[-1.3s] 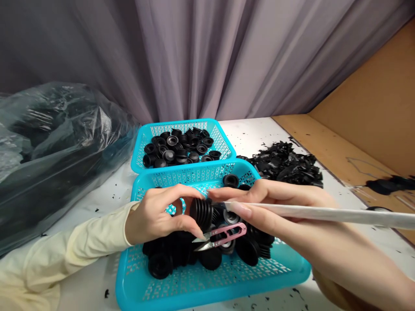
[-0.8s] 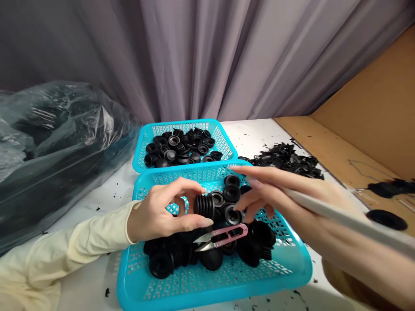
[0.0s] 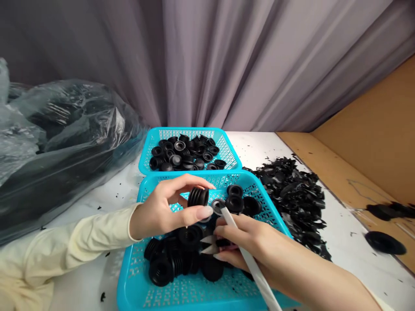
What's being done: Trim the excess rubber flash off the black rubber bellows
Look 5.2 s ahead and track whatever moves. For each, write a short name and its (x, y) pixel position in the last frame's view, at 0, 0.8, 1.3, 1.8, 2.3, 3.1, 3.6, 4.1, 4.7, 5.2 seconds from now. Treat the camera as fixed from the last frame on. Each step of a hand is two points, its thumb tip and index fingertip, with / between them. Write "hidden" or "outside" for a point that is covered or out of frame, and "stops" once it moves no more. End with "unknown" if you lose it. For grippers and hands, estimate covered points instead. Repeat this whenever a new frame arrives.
black ribbed rubber bellows: (198, 199) (192, 204) (187, 209) (186, 208) (187, 208) (187, 210) (186, 212) (185, 207) stops
pink thread snips: (222, 244) (240, 212) (212, 213) (207, 211) stops
long white-handled trimming knife: (248, 257) (282, 233) (254, 235) (248, 236) (249, 237) (249, 238) (252, 239) stops
left hand: (211, 210)/(212, 191) (209, 215)/(213, 199) (198, 209)/(203, 218) (198, 207)/(197, 220) (200, 208)/(197, 221) (199, 210)/(193, 222) (199, 212)/(197, 225) (197, 209)/(200, 221) stops
right hand: (219, 253)/(219, 251) (244, 225)/(231, 209) (216, 219)/(210, 208) (209, 219)/(202, 202) (210, 220)/(204, 205) (211, 218)/(206, 204) (214, 219)/(208, 206) (215, 218)/(209, 205) (214, 217)/(206, 206) (214, 218)/(206, 206)

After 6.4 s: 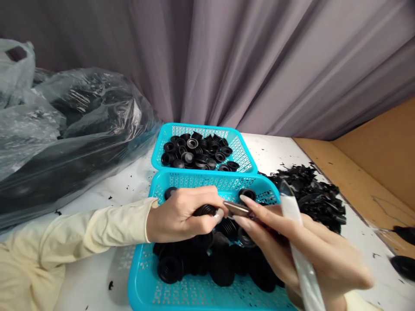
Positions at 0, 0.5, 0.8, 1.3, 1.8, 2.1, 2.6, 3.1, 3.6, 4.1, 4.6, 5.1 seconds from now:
black ribbed rubber bellows: (205, 211) (214, 209) (217, 210) (237, 202) (237, 203) (235, 204) (232, 196) (235, 204) (233, 210) (220, 206) (216, 206) (216, 207)
pink thread snips: (246, 213) (266, 213) (261, 210) (273, 192) (273, 188) (272, 187) (268, 188) (266, 188) (262, 191) (291, 209) (262, 206) (252, 207)
long white-handled trimming knife: (300, 251) (316, 250) (329, 252) (355, 237) (352, 231) (351, 229) (345, 227) (338, 223) (334, 224) (360, 239) (332, 238) (318, 241)
left hand: (218, 210)/(224, 223) (235, 224)/(229, 208) (244, 243)/(234, 193) (236, 214)/(234, 191) (230, 208)/(226, 196) (231, 207)/(228, 198) (229, 208)/(231, 191) (241, 219)/(232, 197) (235, 212)/(233, 207) (221, 201)/(222, 208) (220, 201)/(219, 210) (220, 203)/(218, 213)
right hand: (243, 212)/(240, 203) (234, 213)/(237, 205) (231, 213)/(236, 222) (243, 190)/(258, 210) (246, 189)/(271, 211) (245, 189)/(268, 211) (244, 190)/(255, 205) (244, 192)/(255, 207) (241, 194)/(262, 212) (260, 217)/(274, 222) (251, 213)/(254, 205) (244, 214)/(250, 211)

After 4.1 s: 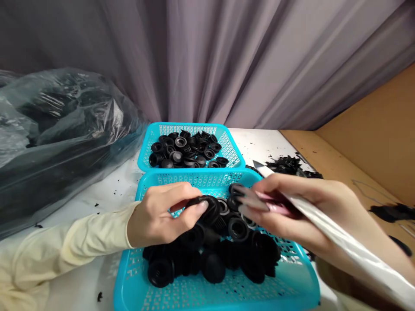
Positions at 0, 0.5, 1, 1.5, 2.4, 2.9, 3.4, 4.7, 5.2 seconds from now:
black ribbed rubber bellows: (202, 207) (199, 208) (199, 209) (199, 209) (199, 209) (201, 209) (216, 195) (215, 200) (212, 204)
pink thread snips: (269, 205) (242, 204) (233, 205) (232, 205) (232, 205) (247, 199) (252, 189) (258, 188) (254, 190)
long white-handled trimming knife: (331, 230) (305, 231) (293, 236) (291, 235) (290, 236) (316, 229) (325, 218) (324, 212) (318, 213)
left hand: (204, 202)/(204, 209) (203, 203)/(203, 211) (202, 205)/(201, 215) (202, 205)/(200, 217) (203, 205)/(201, 219) (202, 207)/(204, 214) (209, 212)/(220, 181) (208, 201)/(204, 193) (198, 201)/(201, 202)
right hand: (240, 215)/(255, 219) (232, 212)/(235, 203) (226, 213)/(231, 210) (225, 209)/(227, 207) (227, 218)/(229, 213) (234, 202)/(235, 202) (222, 194)/(246, 208) (229, 200)/(265, 212) (226, 203)/(255, 213)

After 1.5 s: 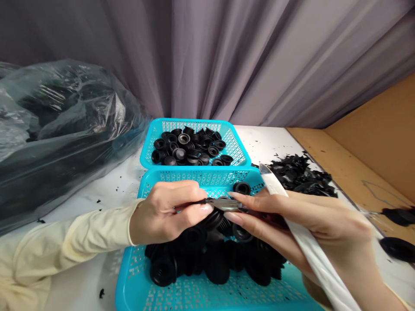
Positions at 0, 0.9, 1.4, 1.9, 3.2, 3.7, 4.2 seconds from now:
black ribbed rubber bellows: (204, 208) (204, 208) (207, 209) (223, 194) (221, 200) (218, 204) (206, 172)
pink thread snips: (240, 206) (239, 206) (258, 200) (264, 189) (269, 188) (265, 190) (266, 187)
long white-handled trimming knife: (308, 241) (306, 242) (340, 236) (351, 224) (349, 217) (341, 218) (359, 237)
left hand: (207, 204)/(205, 217) (208, 204)/(206, 219) (207, 207)/(210, 214) (214, 211)/(228, 179) (214, 200)/(210, 192) (203, 200)/(207, 202) (199, 172)/(203, 163)
right hand: (232, 210)/(235, 207) (234, 219)/(236, 214) (243, 203)/(244, 202) (230, 194)/(255, 209) (238, 200)/(276, 214) (234, 203)/(265, 215) (236, 190)/(237, 194)

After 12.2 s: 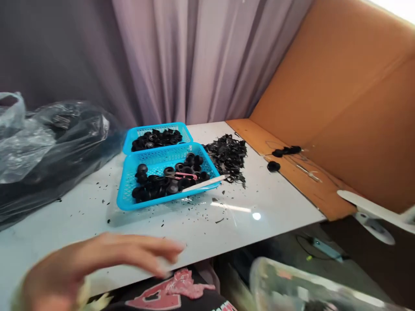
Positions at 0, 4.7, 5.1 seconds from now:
long white-handled trimming knife: (204, 183) (207, 201) (213, 203)

